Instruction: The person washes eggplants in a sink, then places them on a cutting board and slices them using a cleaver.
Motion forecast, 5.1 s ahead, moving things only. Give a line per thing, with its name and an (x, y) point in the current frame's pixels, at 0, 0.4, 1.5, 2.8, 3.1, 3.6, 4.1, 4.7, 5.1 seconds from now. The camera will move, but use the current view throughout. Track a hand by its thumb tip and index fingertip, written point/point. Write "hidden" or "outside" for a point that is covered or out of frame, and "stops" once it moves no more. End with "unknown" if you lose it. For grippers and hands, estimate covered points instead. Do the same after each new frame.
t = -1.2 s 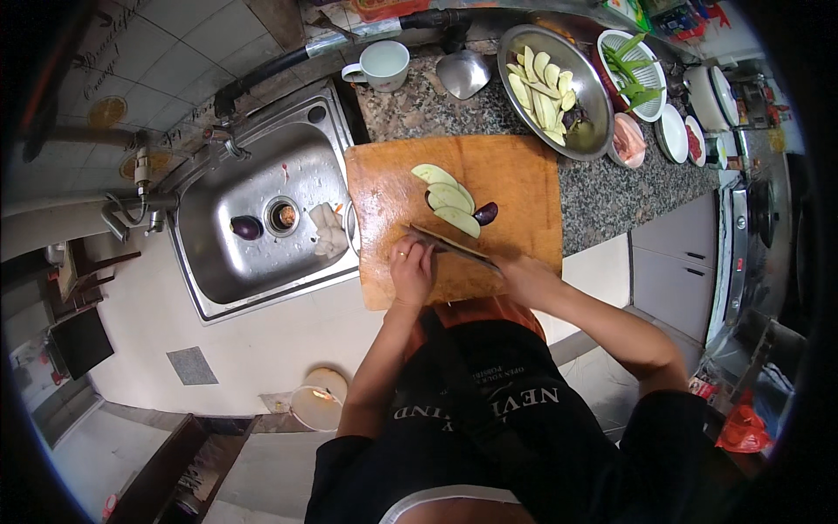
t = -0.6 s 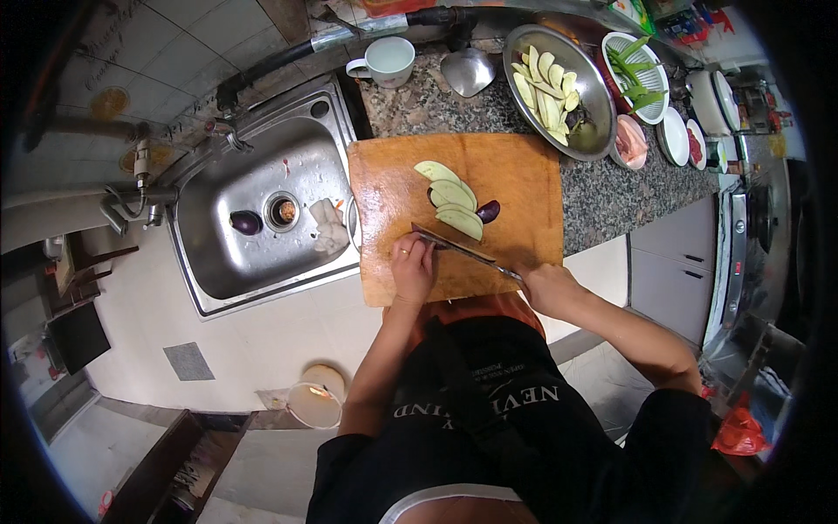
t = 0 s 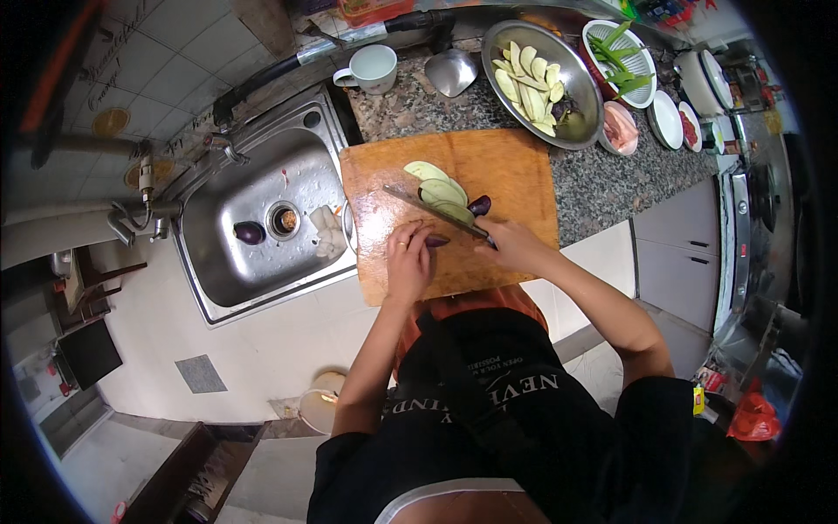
cleaver with wooden handle: (435, 212) (444, 209) (404, 231) (407, 234) (399, 227) (438, 237) (518, 202) (463, 207) (523, 175)
purple eggplant chunk: (429, 240) (412, 237) (404, 247) (407, 242) (408, 239) (406, 231) (405, 224) hidden hidden
bunch of pale eggplant slices: (440, 191) (440, 191) (440, 191) (440, 191) (440, 191) (440, 191) (440, 191) (432, 193) (497, 122)
small purple eggplant end piece: (479, 206) (479, 206) (479, 206) (479, 206) (479, 206) (479, 206) (479, 206) (510, 184) (532, 169)
left hand: (429, 241)/(429, 229) (421, 242)/(408, 230) (411, 252)/(412, 246) (415, 247)/(414, 245) (419, 245)/(418, 242) (412, 229)/(408, 214) (408, 236)/(386, 224) (458, 200)/(431, 181) (521, 141)/(507, 109)
right hand: (481, 248)/(478, 225) (483, 258)/(484, 235) (451, 266)/(465, 269) (464, 267)/(473, 265) (447, 253)/(461, 254) (494, 273)/(504, 260) (551, 234)/(542, 256) (496, 232)/(496, 255) (556, 198)/(548, 226)

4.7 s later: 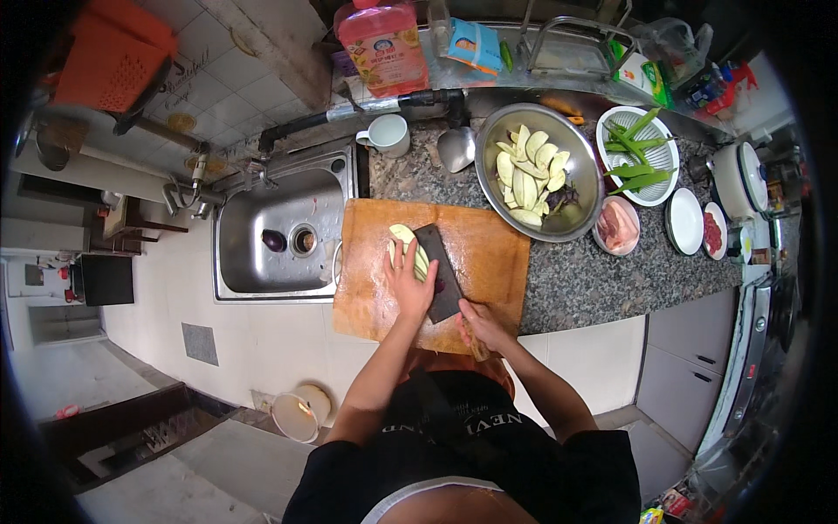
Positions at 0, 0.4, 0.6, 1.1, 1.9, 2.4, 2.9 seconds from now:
cleaver with wooden handle: (439, 272) (484, 255) (557, 203) (529, 226) (422, 284) (444, 303) (449, 307)
bunch of pale eggplant slices: (411, 253) (467, 203) (527, 145) (523, 163) stops
small purple eggplant end piece: (473, 262) (492, 251) (562, 214) (535, 237) (422, 225) hidden hidden
left hand: (435, 265)/(414, 242) (485, 223)/(474, 192) (536, 177)/(531, 149) (426, 207)/(426, 203) (422, 229)/(429, 206) (333, 215)/(332, 208) (294, 244)/(269, 232)
right hand: (462, 302)/(458, 322) (511, 283)/(499, 307) (572, 261)/(556, 279) (543, 279)/(528, 296) (412, 325)/(408, 335) (432, 343)/(429, 355) (430, 350)/(426, 361)

